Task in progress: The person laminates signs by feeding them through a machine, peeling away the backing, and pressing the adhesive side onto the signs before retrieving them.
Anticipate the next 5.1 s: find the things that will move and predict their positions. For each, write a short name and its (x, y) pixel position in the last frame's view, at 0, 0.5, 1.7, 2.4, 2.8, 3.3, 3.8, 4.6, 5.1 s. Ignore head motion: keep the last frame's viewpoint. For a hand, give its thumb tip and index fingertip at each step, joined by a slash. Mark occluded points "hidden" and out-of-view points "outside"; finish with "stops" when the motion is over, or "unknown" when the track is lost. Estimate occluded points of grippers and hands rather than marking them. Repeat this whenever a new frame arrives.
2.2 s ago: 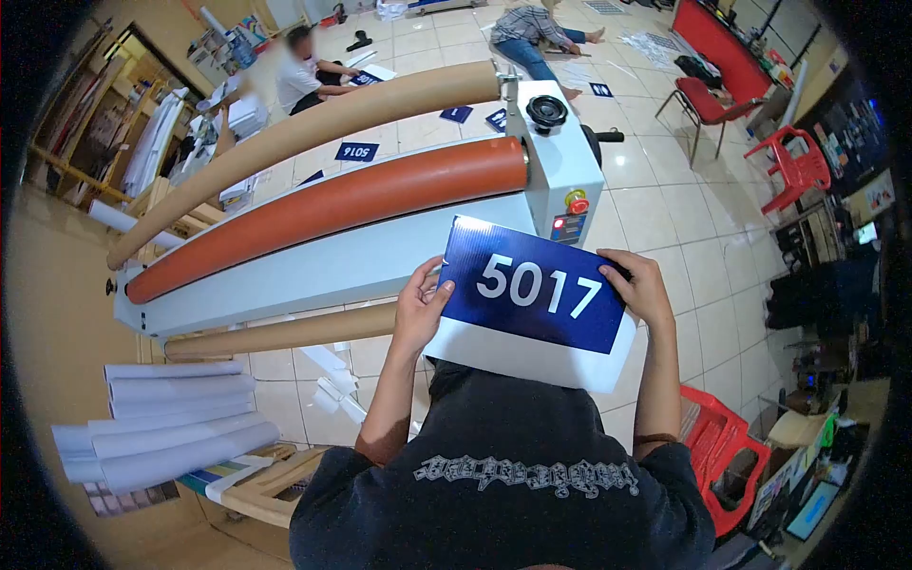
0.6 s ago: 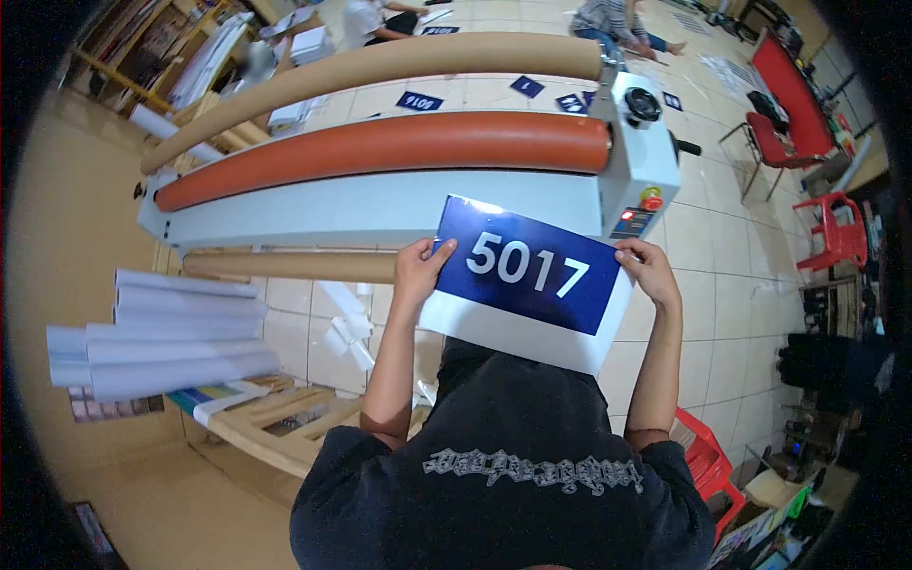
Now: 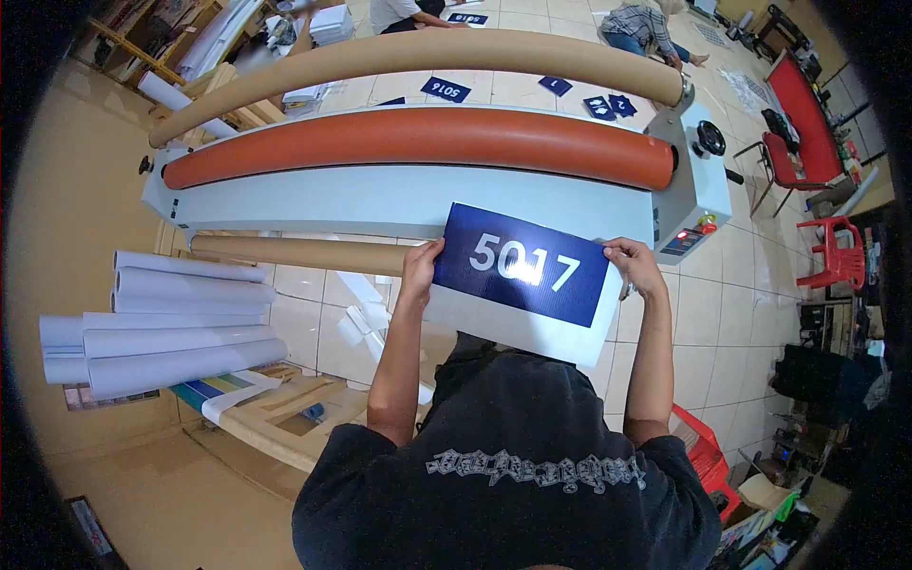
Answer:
blue 5017 sign on white board: (523, 281) (495, 241) (513, 244) (528, 269) (555, 274) (563, 251) (656, 277) (811, 379) (831, 398)
left hand: (443, 239)/(453, 243) (422, 217)/(429, 219) (432, 257)/(437, 261) (447, 240)/(445, 225) (540, 254)/(556, 234) (486, 230)/(495, 200) (578, 267)/(605, 259) (812, 370)/(804, 370) (804, 451)/(821, 422)
right hand: (606, 251)/(603, 247) (577, 232)/(593, 220) (580, 282)/(584, 278) (599, 317)/(596, 310) (603, 352)/(608, 344) (562, 379)/(562, 392) (634, 400)/(636, 403) (760, 420)/(783, 410) (785, 426)/(788, 425)

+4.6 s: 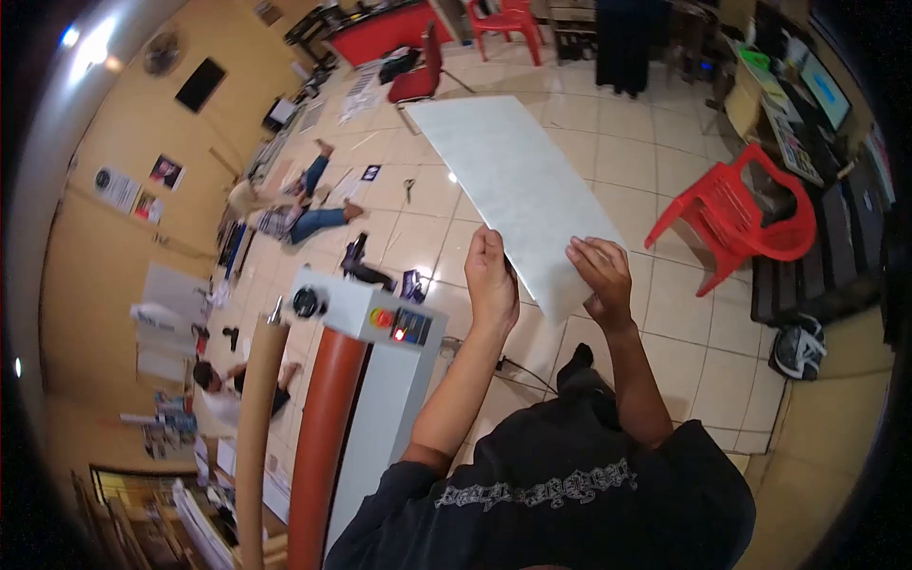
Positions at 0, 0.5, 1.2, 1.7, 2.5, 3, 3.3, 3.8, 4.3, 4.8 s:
blue 5017 sign on white board: (524, 197) (597, 81) (517, 89) (468, 73) (479, 81) (489, 102) (456, 130) (346, 206) (352, 183) (349, 208)
left hand: (489, 230)/(506, 222) (665, 141)/(624, 107) (466, 73)/(470, 78) (429, 74)/(435, 78) (434, 91)/(443, 95) (478, 237)/(491, 244) (484, 253)/(496, 255) (424, 216)/(434, 219) (438, 190)/(444, 191) (411, 254)/(418, 254)
right hand: (587, 277)/(568, 250) (635, 168)/(637, 155) (573, 86)/(580, 77) (474, 63)/(467, 54) (524, 57)/(520, 65) (501, 96)/(497, 90) (457, 119)/(455, 120) (349, 185)/(345, 190) (351, 173)/(351, 173) (343, 187)/(344, 187)

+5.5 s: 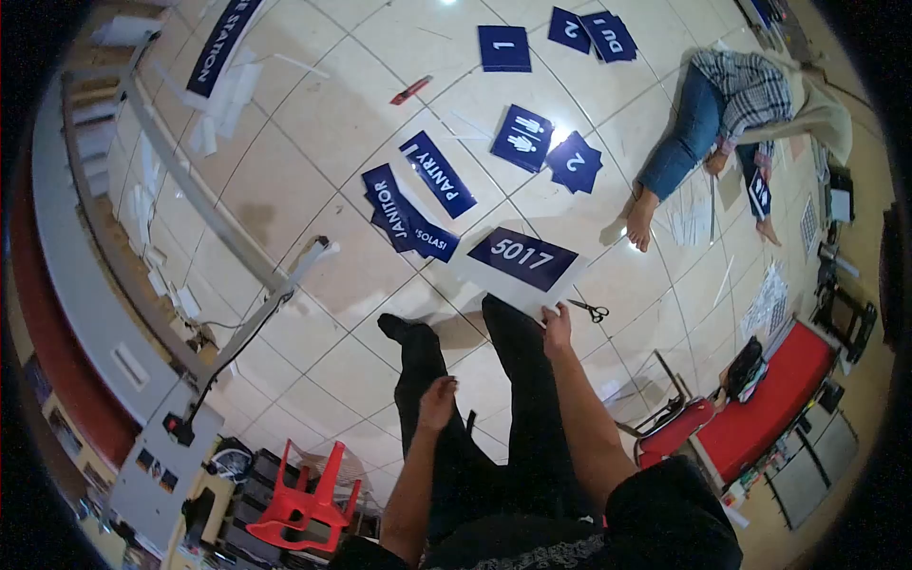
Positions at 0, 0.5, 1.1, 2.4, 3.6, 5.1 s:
blue 5017 sign on white board: (516, 266) (535, 355) outside outside outside outside
left hand: (450, 386)/(451, 381) (413, 417)/(413, 413) (371, 518)/(387, 486) outside outside outside
right hand: (544, 309)/(550, 302) (534, 359)/(531, 354) outside/(523, 556) outside outside outside

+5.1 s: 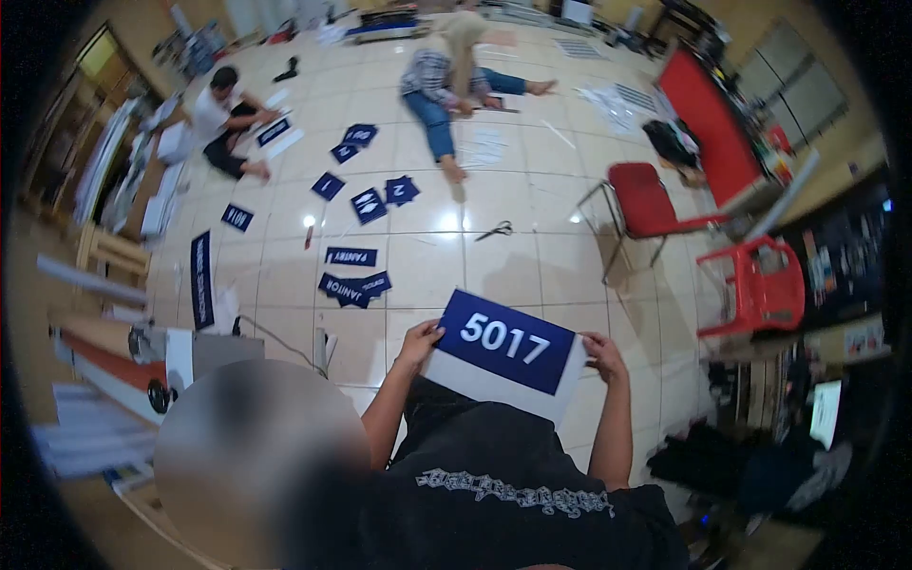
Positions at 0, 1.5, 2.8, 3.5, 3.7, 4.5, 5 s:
blue 5017 sign on white board: (503, 352) (319, 272) stops
blue JANITOR sign sheet: (343, 291) (343, 291) (399, 287) (404, 235) (402, 223) (417, 255) (346, 238)
narrow white board: hidden hidden (332, 252) (332, 252) (332, 252) (337, 245) (335, 225)
blue RUANG ISOLASI and STORAGE sign sheets: (373, 284) (373, 284) (373, 284) (406, 273) (402, 279) (383, 273) (383, 273)
left hand: (442, 330)/(444, 321) (433, 280)/(436, 281) (377, 271)/(379, 277) (376, 262)/(379, 267) (371, 271)/(375, 281) (373, 267)/(371, 275) (374, 231)/(359, 239)
right hand: (581, 346)/(577, 342) (359, 265)/(359, 261) (384, 265)/(385, 257) (386, 237)/(387, 237) (383, 227)/(385, 226) (373, 218)/(365, 222) (375, 175)/(352, 181)

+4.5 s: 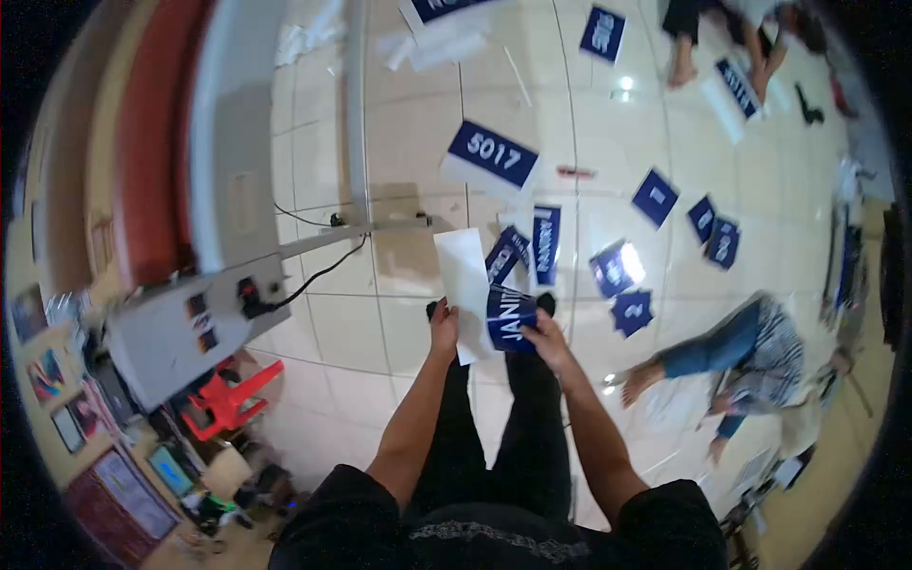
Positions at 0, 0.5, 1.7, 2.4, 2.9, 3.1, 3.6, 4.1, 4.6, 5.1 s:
blue JANITOR sign sheet: (510, 319) (416, 454) (135, 484) (57, 310) (54, 203) (64, 140) (99, 61) outside outside outside
narrow white board: (465, 289) (299, 478) hidden hidden hidden hidden hidden hidden hidden hidden
left hand: (456, 307)/(453, 296) (352, 468)/(348, 441) (116, 494)/(100, 463) (43, 311)/(39, 294) (40, 196)/(39, 189) unknown
right hand: (520, 329)/(520, 313) (452, 490)/(451, 461) (147, 507)/(148, 492) (78, 377)/(81, 366) (58, 276)/(63, 271) (54, 215)/(61, 211) (68, 138)/(77, 133) (96, 56)/(105, 50) (113, 40)/(120, 35) (121, 39)/(128, 36)

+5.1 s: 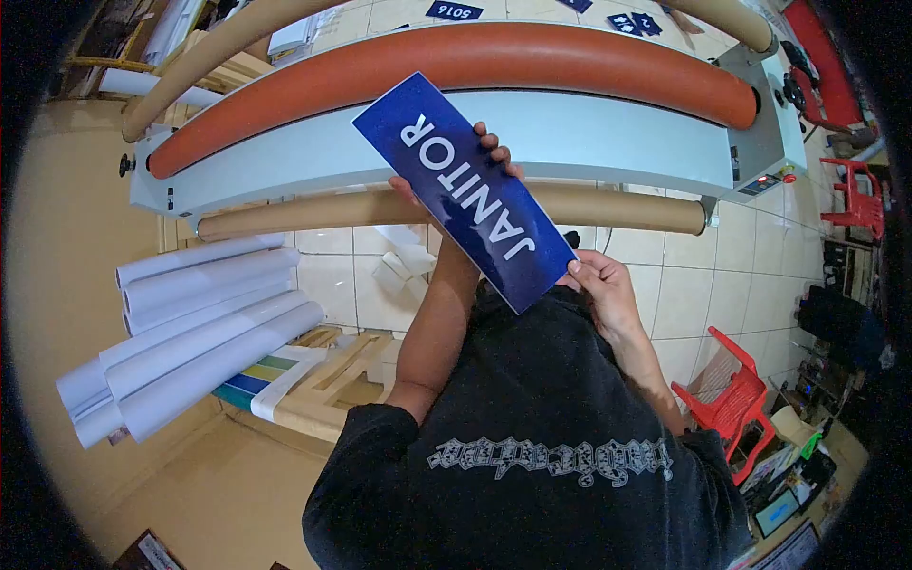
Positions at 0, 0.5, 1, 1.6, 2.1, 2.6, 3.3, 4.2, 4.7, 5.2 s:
blue JANITOR sign sheet: (465, 190) (444, 232) (422, 267) (498, 286) (550, 265) (627, 207) (641, 187) (634, 182) (636, 175) (640, 176)
small black laminator handwheel: (792, 93) (797, 93) (790, 59) (789, 56) (801, 68) (787, 73) (785, 76) (780, 42) (780, 81) (788, 86)
left hand: (385, 189)/(479, 127) (394, 197)/(467, 188) (363, 271)/(412, 223) (464, 303)/(481, 258) (524, 283)/(549, 251) (594, 176)/(630, 170) (607, 153)/(653, 156) (601, 147)/(643, 148) (602, 145)/(650, 141) (598, 147)/(654, 144)
right hand: (572, 263)/(561, 255) (791, 107)/(800, 102) (765, 67)/(786, 75) (762, 57)/(769, 43) (780, 58)/(790, 81) (780, 99)/(770, 61) (789, 96)/(762, 63) (774, 63)/(777, 66) (784, 103)/(771, 87) (688, 219)/(677, 217)

